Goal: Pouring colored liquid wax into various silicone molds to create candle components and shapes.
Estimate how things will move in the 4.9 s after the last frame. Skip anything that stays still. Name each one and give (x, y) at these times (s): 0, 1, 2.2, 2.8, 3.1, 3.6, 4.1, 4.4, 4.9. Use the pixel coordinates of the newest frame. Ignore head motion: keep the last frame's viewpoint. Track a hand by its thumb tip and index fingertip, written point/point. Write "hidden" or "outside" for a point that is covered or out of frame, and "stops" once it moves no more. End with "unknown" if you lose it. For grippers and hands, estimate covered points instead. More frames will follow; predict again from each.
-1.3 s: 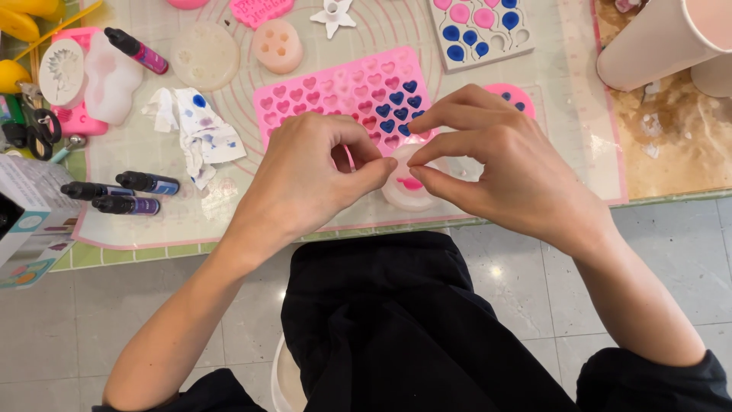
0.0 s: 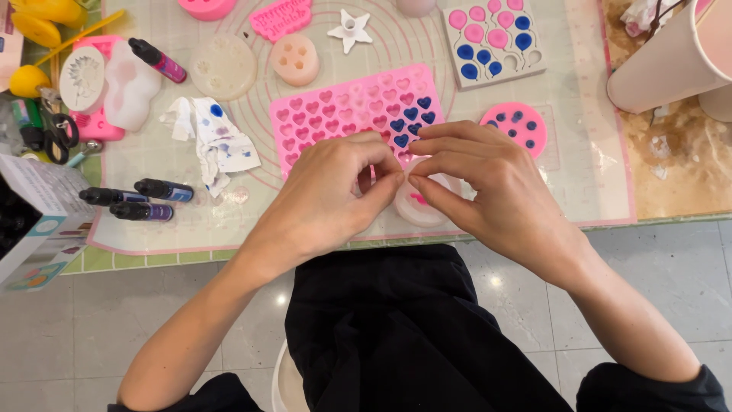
translucent cylindrical mold with pink wax: (427, 198) (437, 210) (443, 201) (483, 49) outside outside outside outside outside
left hand: (401, 182)/(391, 180) (416, 245)/(469, 157) (421, 231)/(477, 126) (472, 107)/outside outside outside outside outside (153, 97)/(150, 91)
right hand: (420, 187)/(419, 173) (583, 161)/(593, 161) (572, 154)/(577, 141) (572, 152)/(577, 141) (558, 153)/(565, 143) (554, 155)/(562, 145) (555, 160)/(560, 149) (561, 162)/(567, 151) (387, 110)/(376, 96)

